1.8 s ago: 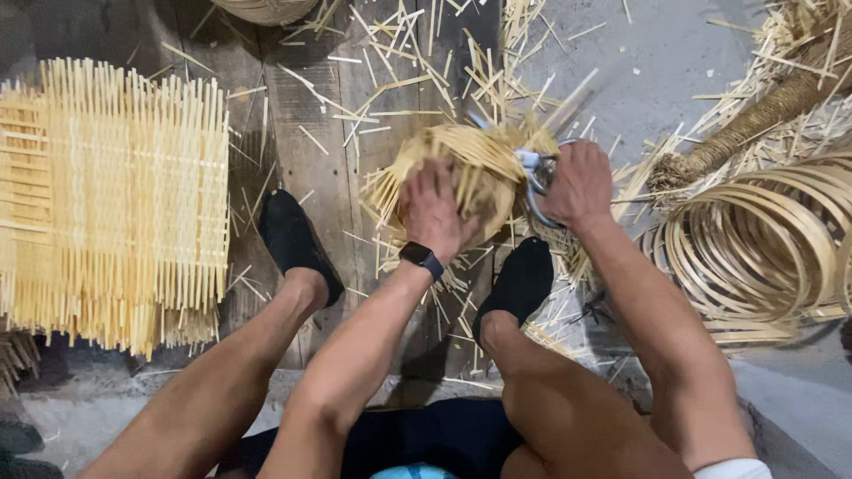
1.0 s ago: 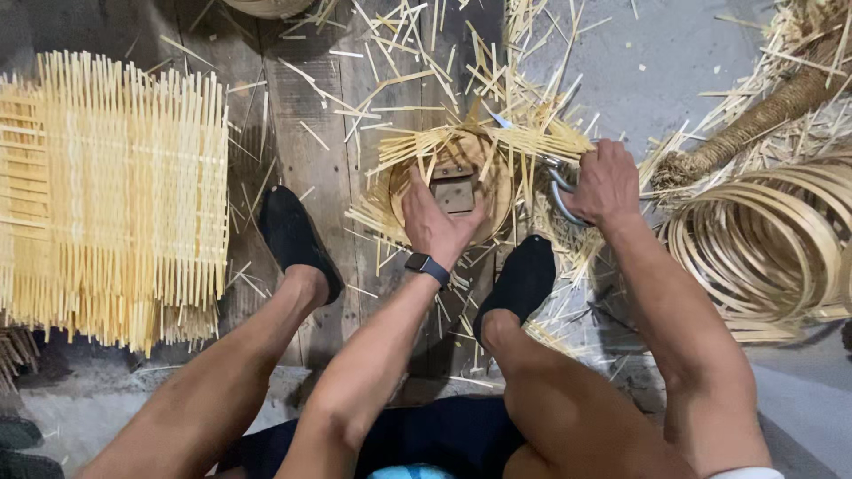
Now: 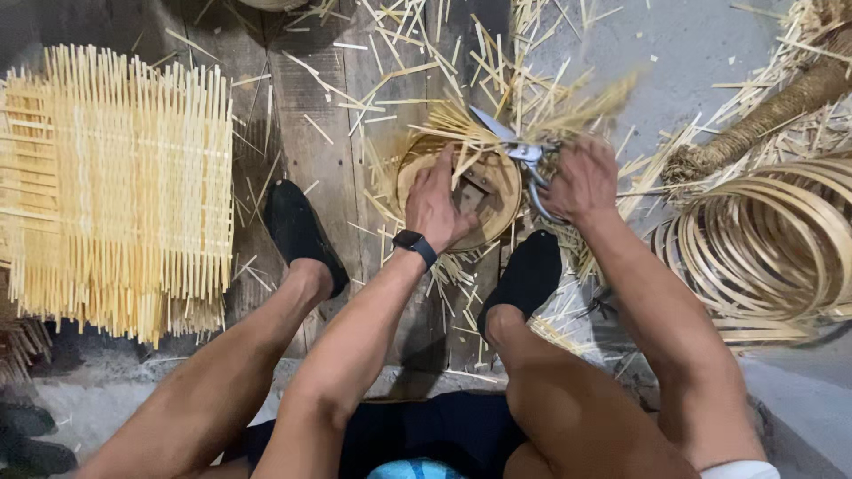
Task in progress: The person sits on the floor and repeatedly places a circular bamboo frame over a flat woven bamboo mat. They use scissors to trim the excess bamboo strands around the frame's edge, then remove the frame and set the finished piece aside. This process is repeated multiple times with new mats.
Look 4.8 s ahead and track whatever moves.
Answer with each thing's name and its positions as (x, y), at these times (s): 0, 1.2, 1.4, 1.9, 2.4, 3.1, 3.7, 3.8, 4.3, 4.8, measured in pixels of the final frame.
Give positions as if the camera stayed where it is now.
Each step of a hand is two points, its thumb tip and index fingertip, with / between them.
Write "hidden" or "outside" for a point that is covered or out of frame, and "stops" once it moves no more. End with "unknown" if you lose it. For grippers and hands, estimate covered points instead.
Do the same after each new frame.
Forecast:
gray metal scissors: (524, 152) (538, 162) hidden hidden hidden (597, 144) stops
round woven bamboo tray: (458, 185) (457, 183) (453, 183) (457, 187) (460, 191) (473, 204) (474, 201) (474, 199) (473, 183) (467, 179)
woven bamboo offcut strip: (546, 126) (580, 140) (586, 135) (621, 167) (619, 150) (719, 132) stops
left hand: (471, 217)/(444, 142) (471, 223)/(444, 139) (458, 232)/(456, 145) (492, 230)/(466, 153) (471, 244)/(489, 167) (471, 143)/(467, 141) (422, 151)/(414, 153) (424, 172)/(416, 171) (421, 189)/(425, 183) (430, 207)/(433, 208)
right hand: (548, 180)/(577, 169) (543, 164)/(561, 147) (561, 168)/(578, 148) (576, 185)/(597, 159) (600, 130)/(615, 131) (555, 184)/(577, 170) (524, 208)/(527, 206) (525, 209)/(525, 209) (529, 205)/(524, 210) (517, 199)/(528, 191)

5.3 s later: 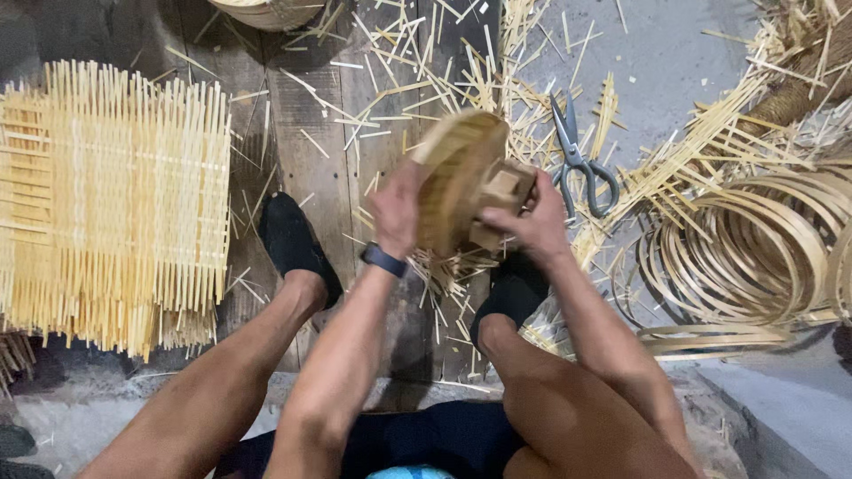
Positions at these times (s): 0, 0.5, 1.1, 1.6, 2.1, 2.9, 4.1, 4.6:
round wooden mold with handle: (490, 197) (580, 181) (580, 177) (579, 171) (581, 171) (471, 165) hidden hidden
round woven bamboo tray: (450, 180) (417, 170) outside outside outside outside stops
square woven bamboo mat: (115, 202) (115, 202) (115, 202) (115, 202) (115, 202) (115, 202) (445, 161) (442, 165)
left hand: (404, 167)/(415, 174) (428, 175)/(402, 148) (324, 99)/(342, 71) outside (256, 2)/outside (409, 149)/(410, 135) (443, 256)/(445, 210) (415, 220)/(464, 181)
right hand: (487, 215)/(517, 170) (552, 192)/(620, 151) (554, 187)/(623, 142) (555, 188)/(622, 142) (554, 186)/(624, 140) (534, 160)/(513, 157) (505, 195)/(507, 178) (506, 193)/(509, 182)

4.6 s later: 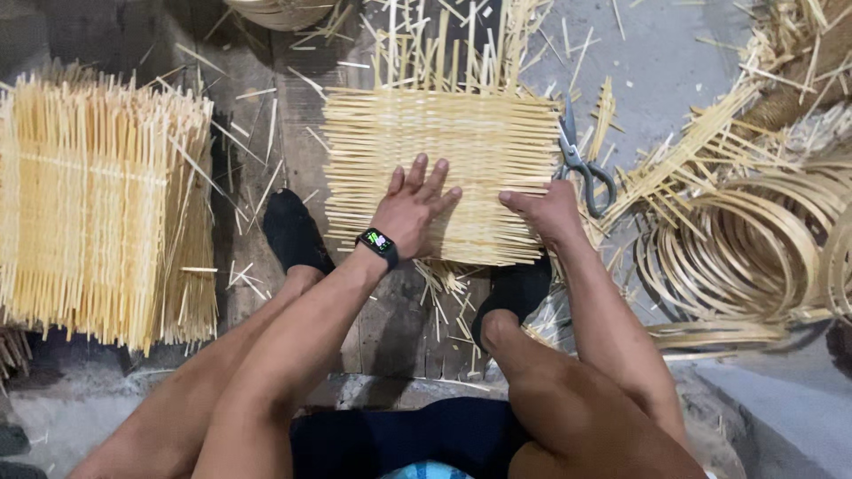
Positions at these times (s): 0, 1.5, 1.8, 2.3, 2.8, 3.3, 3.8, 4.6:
thin bamboo ring: hidden outside outside outside (844, 297) (540, 208) (469, 218) (442, 181)
left hand: (416, 225)/(464, 185) (517, 213)/(510, 162) (531, 217)/(525, 174) (526, 217)/(520, 178) (523, 200)/(517, 171) (420, 121)/(433, 146) (391, 137)/(384, 167) (377, 173)/(369, 164)
right hand: (505, 198)/(508, 186) outside outside outside outside (683, 158)/(646, 158) (558, 151)/(575, 186) (509, 176)/(515, 166)

